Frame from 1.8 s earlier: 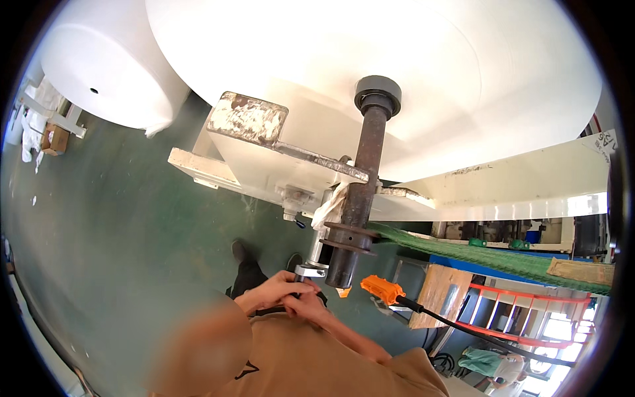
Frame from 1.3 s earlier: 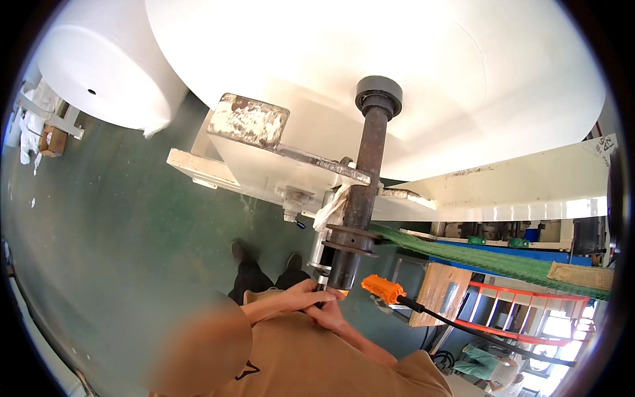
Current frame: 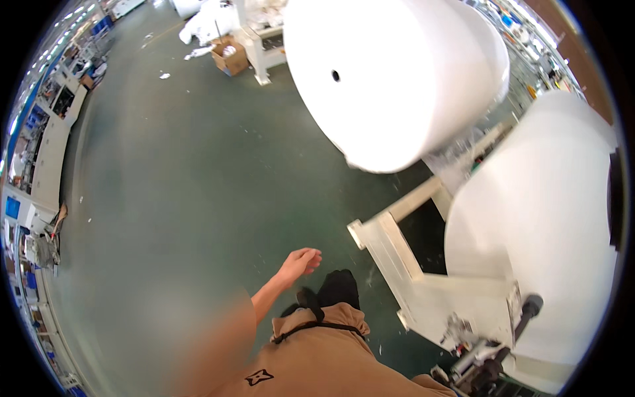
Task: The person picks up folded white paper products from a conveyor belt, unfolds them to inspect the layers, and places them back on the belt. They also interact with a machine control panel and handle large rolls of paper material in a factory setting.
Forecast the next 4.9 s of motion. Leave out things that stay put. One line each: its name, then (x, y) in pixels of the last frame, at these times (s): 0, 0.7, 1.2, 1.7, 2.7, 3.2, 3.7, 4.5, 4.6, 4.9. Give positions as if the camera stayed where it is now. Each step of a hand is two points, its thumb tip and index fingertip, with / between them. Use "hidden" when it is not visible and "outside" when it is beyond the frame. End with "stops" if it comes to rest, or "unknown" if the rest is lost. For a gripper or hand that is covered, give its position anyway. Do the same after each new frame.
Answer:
metal crank handle with black grip: hidden outside outside outside (205, 11) (209, 10) (206, 15) (214, 18) (216, 16) hidden
left hand: (314, 250)/(320, 254) (186, 209)/(187, 216) (163, 63)/(164, 67) (186, 7)/(187, 9) (206, 9)/(206, 11) (209, 11)/(211, 13) (212, 16)/(209, 16) (209, 18)/(211, 21) (203, 27)/(203, 31) (192, 47)/(190, 49)
right hand: (372, 343)/(371, 344) (253, 98)/(254, 101) (222, 61)/(221, 64) (204, 8)/(205, 10) (201, 17)/(200, 16) (208, 9)/(208, 9) (209, 12)/(208, 12) (206, 11)/(207, 14) (202, 22)/(203, 25) (201, 42)/(202, 43)

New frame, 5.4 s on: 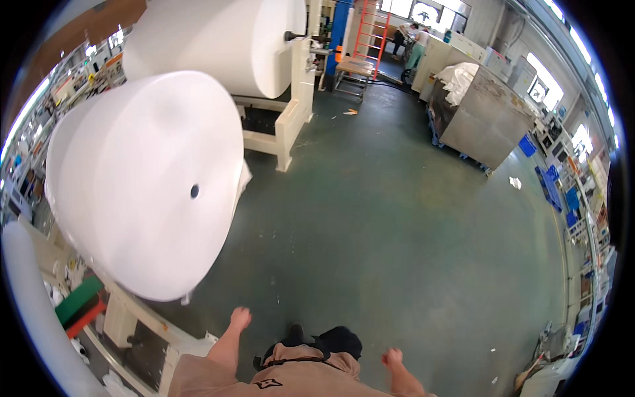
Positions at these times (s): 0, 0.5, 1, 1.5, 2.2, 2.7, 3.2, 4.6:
left hand: (249, 310)/(252, 313) (300, 212)/(298, 217) (340, 101)/(336, 102) (339, 65)/(335, 59) (381, 57)/(380, 59) (378, 70)/(377, 71) (389, 49)/(388, 50) (384, 38)/(384, 40)
right hand: (389, 350)/(388, 348) (385, 254)/(385, 258) (400, 151)/(399, 154) (401, 141)/(400, 142) (412, 97)/(411, 98) (412, 71)/(411, 73) (409, 67)/(409, 67) (404, 50)/(403, 50)

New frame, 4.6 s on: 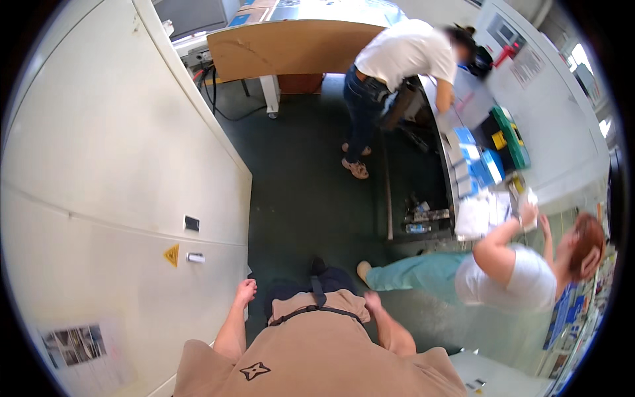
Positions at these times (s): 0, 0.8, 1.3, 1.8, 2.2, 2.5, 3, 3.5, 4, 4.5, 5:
left hand: (253, 280)/(254, 280) (243, 104)/(244, 107) (216, 122)/(220, 127) (149, 109)/(150, 112) (158, 122)/(160, 128) (162, 123)/(165, 126) stops
right hand: (360, 293)/(358, 298) (291, 92)/(287, 96) (233, 41)/(230, 47) (167, 31)/(165, 35) (128, 42)/(125, 45) (130, 50)/(127, 52) (133, 47)/(133, 50) (134, 50)/(132, 54) (134, 50)/(130, 55) (133, 49)/(130, 55) (137, 49)/(135, 54)

